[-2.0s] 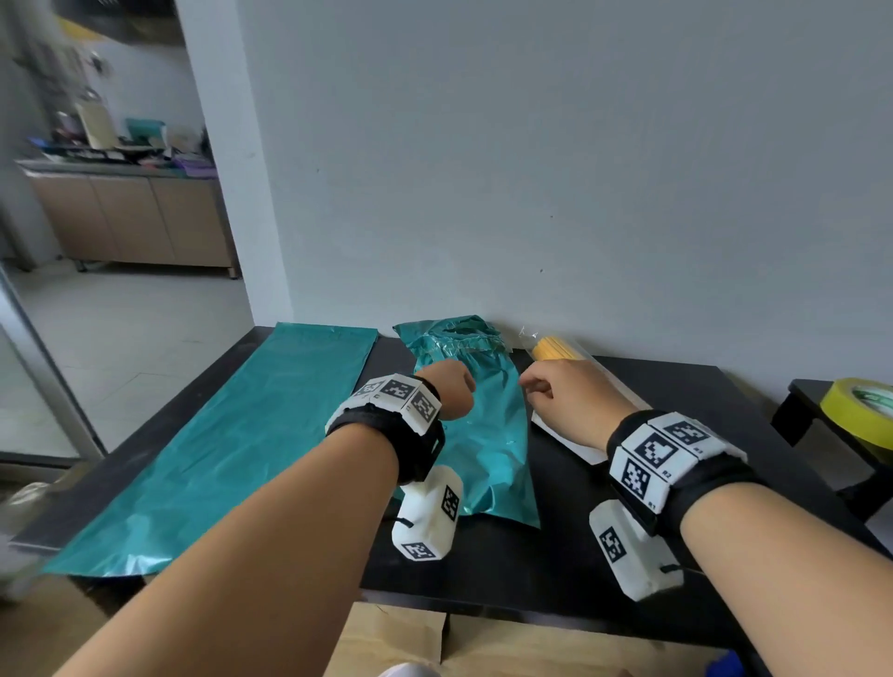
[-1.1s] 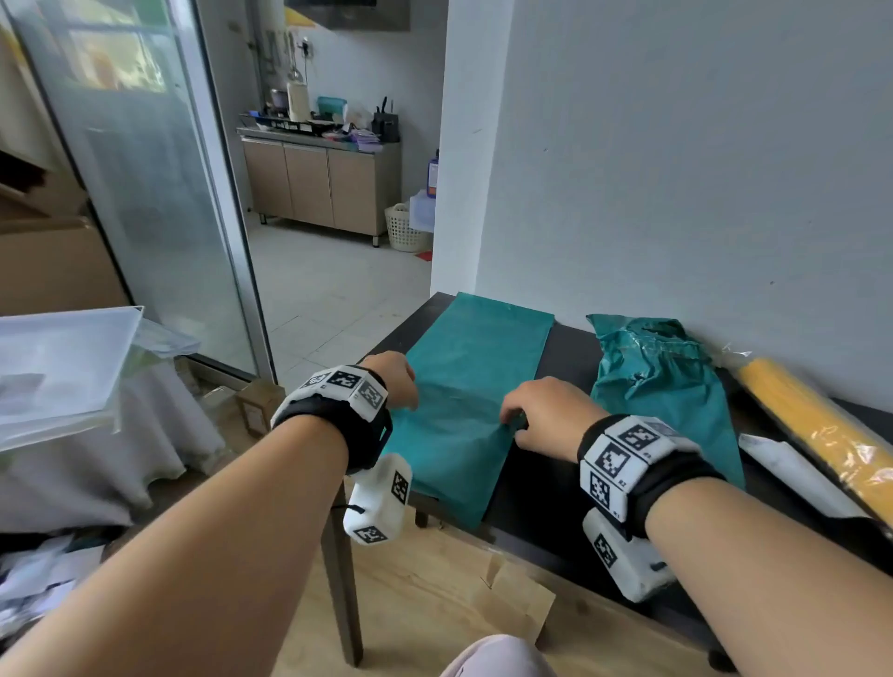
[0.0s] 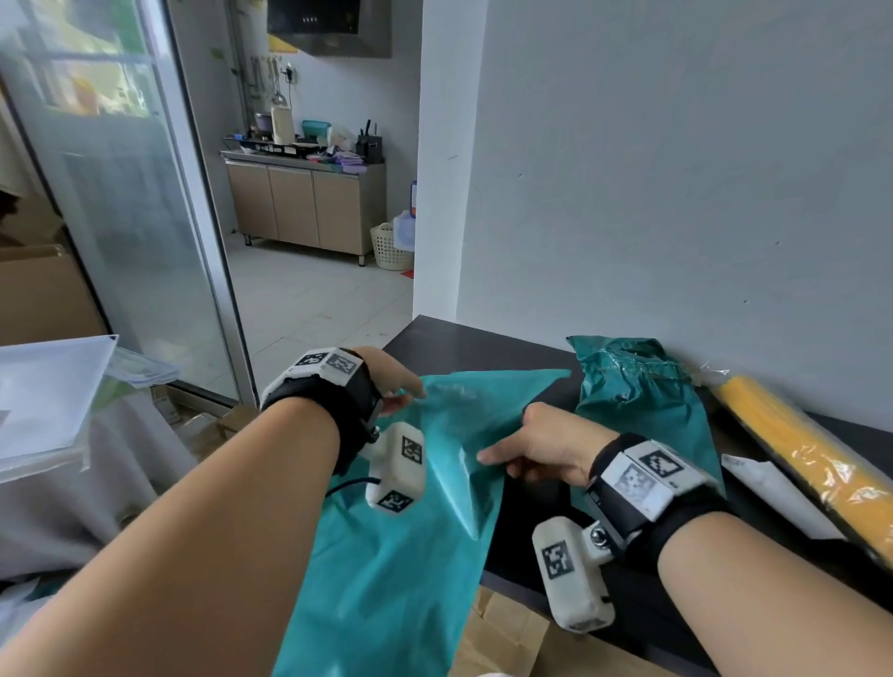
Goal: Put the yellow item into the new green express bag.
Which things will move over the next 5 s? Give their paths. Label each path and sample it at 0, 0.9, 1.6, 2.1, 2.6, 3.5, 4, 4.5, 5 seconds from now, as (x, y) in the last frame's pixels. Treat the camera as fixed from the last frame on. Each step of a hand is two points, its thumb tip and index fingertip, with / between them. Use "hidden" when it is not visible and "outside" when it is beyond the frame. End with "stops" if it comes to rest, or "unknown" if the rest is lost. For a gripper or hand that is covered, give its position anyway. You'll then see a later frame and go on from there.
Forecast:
smooth green express bag: (412, 537) (543, 427) (537, 411) (533, 411) (528, 414) (525, 398) (514, 403) (511, 407) (516, 387)
yellow item in clear wrap: (812, 458) (812, 458) (812, 458) (847, 469) outside outside (760, 488) (736, 507) (735, 427)
left hand: (412, 408)/(400, 406) (622, 353)/(631, 338) (712, 427)/(704, 418) (707, 420)/(708, 401) (675, 372)/(680, 373) (708, 377)/(715, 383) (700, 395)/(735, 386) (671, 412)/(672, 416) (728, 378)/(719, 382)
right hand: (479, 462)/(482, 450) (708, 407)/(700, 400) (815, 442)/(789, 443) (825, 507)/(855, 460) outside outside/(877, 427) (720, 494)/(742, 476) (780, 569)/(781, 531) (697, 422)/(700, 405)

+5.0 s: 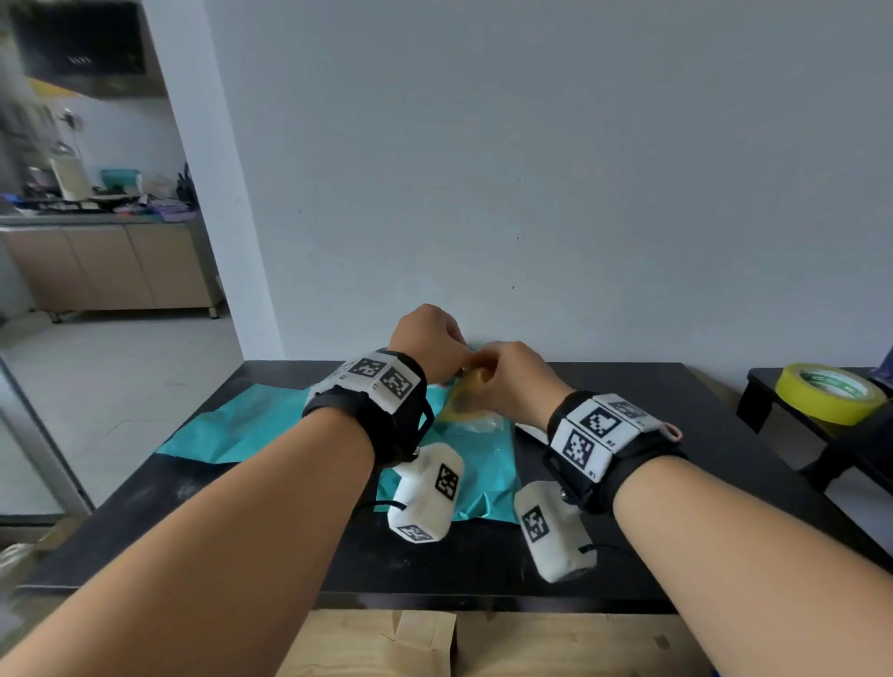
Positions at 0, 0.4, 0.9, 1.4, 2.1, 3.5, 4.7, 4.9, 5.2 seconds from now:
smooth green express bag: (293, 412) (293, 411) (298, 406) (315, 420) (321, 415) (326, 410) stops
left hand: (474, 356)/(463, 361) (462, 361)/(461, 368) (458, 385)/(455, 397) (456, 440)/(454, 448) (461, 439)/(459, 443) (454, 431)/(463, 427) (468, 420)/(467, 419) stops
right hand: (456, 398)/(461, 383) (464, 430)/(464, 440) (502, 425)/(484, 436) (484, 491)/(487, 493) (468, 431)/(474, 452) (470, 437)/(468, 433) (468, 424)/(468, 429) (468, 421)/(470, 431) (486, 421)/(489, 433)

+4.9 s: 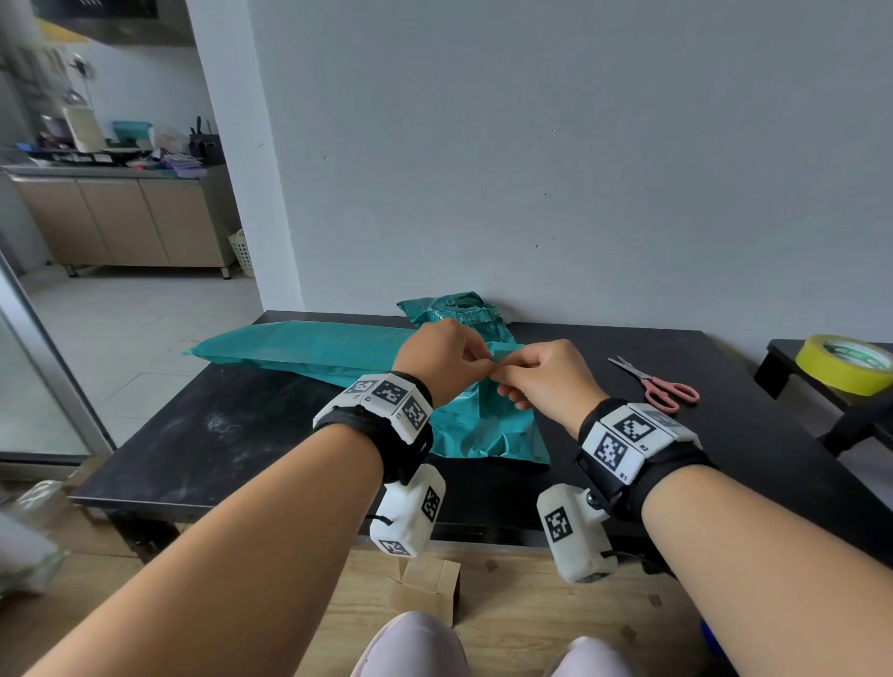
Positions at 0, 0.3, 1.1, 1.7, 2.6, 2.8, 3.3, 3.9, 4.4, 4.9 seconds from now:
smooth green express bag: (356, 350) (358, 351) (357, 351) (326, 329) (423, 325) (431, 332) (344, 349) (415, 362) (409, 239) (444, 248)
clear adhesive liner strip: hidden hidden hidden (544, 342) (551, 330) (610, 373) (639, 384) stops
left hand: (492, 358)/(490, 364) (493, 360)/(494, 369) (511, 363)/(493, 356) (464, 311)/(465, 316) (413, 247)/(434, 255) (441, 262)/(464, 266) (528, 347)/(519, 360) (435, 313)/(451, 323) (395, 165)/(421, 159) (394, 71)/(419, 43)
right hand: (492, 368)/(493, 377) (509, 368)/(511, 381) (522, 365)/(518, 371) (573, 356)/(569, 359) (597, 355)/(599, 364) (653, 373)/(665, 376) (655, 350)/(636, 362) (494, 335)/(499, 340) (483, 129)/(437, 105) (477, 15)/outside

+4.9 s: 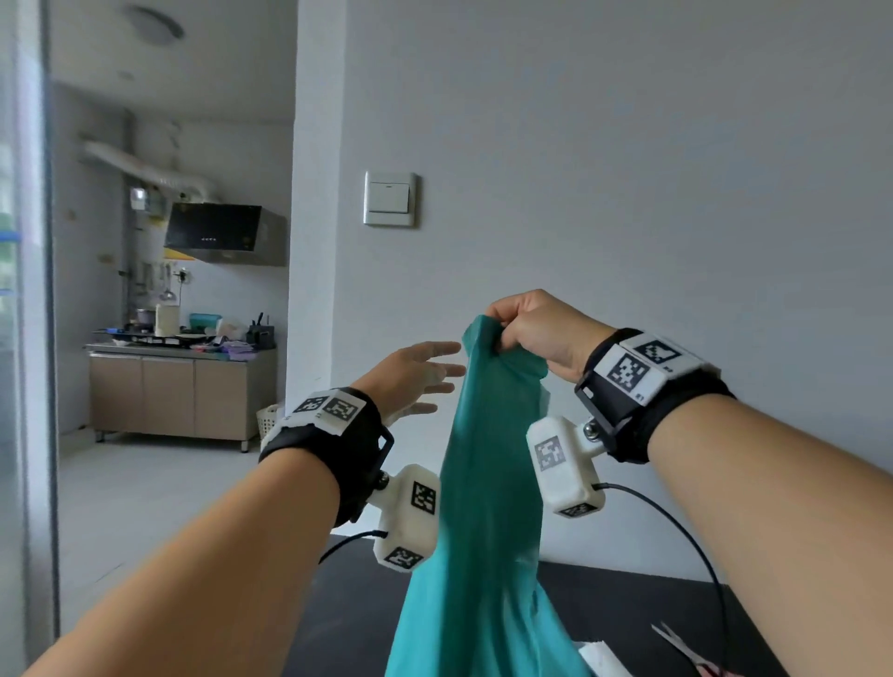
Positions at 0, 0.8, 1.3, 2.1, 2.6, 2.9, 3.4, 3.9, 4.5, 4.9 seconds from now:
smooth green express bag: (481, 537) (485, 529) (449, 542) (428, 551) (428, 551) (445, 533) (452, 560) (460, 563) (460, 565) (477, 496)
left hand: (443, 375)/(463, 352) (434, 327)/(427, 334) (397, 331)/(400, 340) (406, 389)/(401, 397) (385, 398)/(384, 410) (386, 375)/(375, 398) (389, 410)/(407, 405) (415, 428)/(402, 432) (421, 451)/(426, 458) (428, 427)/(431, 435)
right hand: (510, 351)/(480, 345) (551, 371)/(527, 349) (511, 399)/(513, 394) (486, 383)/(511, 394) (513, 413)/(510, 419) (526, 393)/(536, 384) (535, 425)/(514, 425) (548, 427)/(548, 442) (486, 497)/(490, 475) (514, 422)/(514, 408)

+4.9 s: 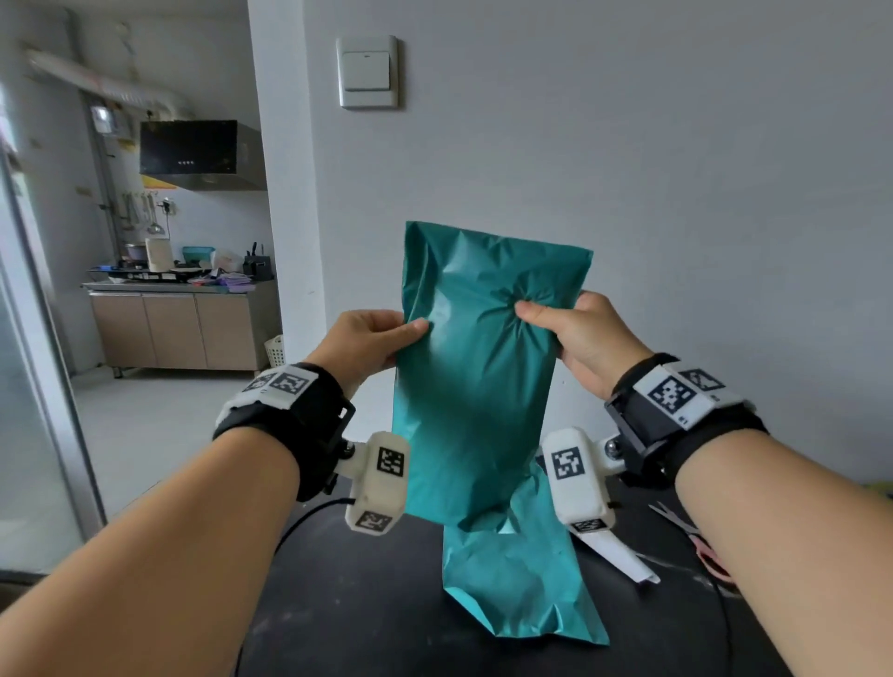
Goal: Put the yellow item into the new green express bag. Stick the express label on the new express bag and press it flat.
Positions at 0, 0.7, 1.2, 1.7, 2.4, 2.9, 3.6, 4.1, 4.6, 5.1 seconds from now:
smooth green express bag: (474, 377) (473, 549) (472, 578) (475, 608) (503, 619) (491, 610) stops
white express label: (618, 556) (618, 556) (618, 556) (618, 556) (618, 556) (621, 554) (642, 521) (622, 504) (592, 489) (550, 479)
clear adhesive liner strip: (679, 569) (679, 569) (679, 569) (679, 569) (679, 569) (667, 544) (652, 512) (654, 504) (628, 488) (628, 508)
left hand: (423, 322)/(428, 331) (414, 444)/(415, 453) (417, 484)/(416, 488) (453, 536)/(445, 501) (510, 507)/(519, 512) (513, 515)/(519, 521) (559, 488)/(549, 510) (540, 473)/(544, 475) (524, 477)/(530, 466) (482, 461)/(495, 457)
right hand: (514, 311)/(514, 298) (504, 445)/(507, 455) (507, 471)/(514, 484) (467, 522)/(470, 483) (617, 521)/(620, 532) (606, 538)/(598, 526) (649, 546)/(635, 531) (643, 506)/(642, 512) (632, 487)/(622, 483) (648, 508)/(641, 508)

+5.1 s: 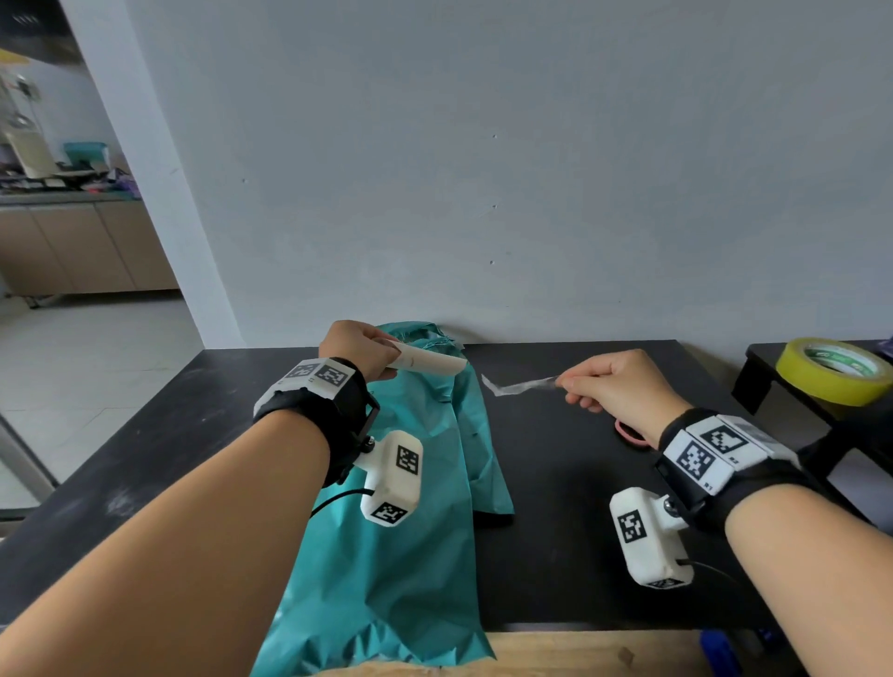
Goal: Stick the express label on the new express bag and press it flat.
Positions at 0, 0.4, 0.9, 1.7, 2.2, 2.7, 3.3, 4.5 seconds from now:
white express label: (426, 360) (431, 354) (435, 355) (404, 362) (387, 379) stops
clear adhesive liner strip: (527, 385) (555, 456) (493, 428) stops
left hand: (392, 353)/(405, 347) (400, 353)/(409, 342) (402, 353)/(413, 338) (372, 345)/(380, 337) (368, 361)/(394, 363) (387, 363)/(400, 360) (399, 365)/(403, 359) (398, 419)/(402, 349)
right hand: (567, 384)/(560, 384) (595, 430)/(582, 427) (584, 386)/(578, 378) (422, 379)/(425, 367) (411, 378)/(420, 372) (410, 383)/(417, 379) (413, 386)/(419, 381) (403, 399)/(395, 379)

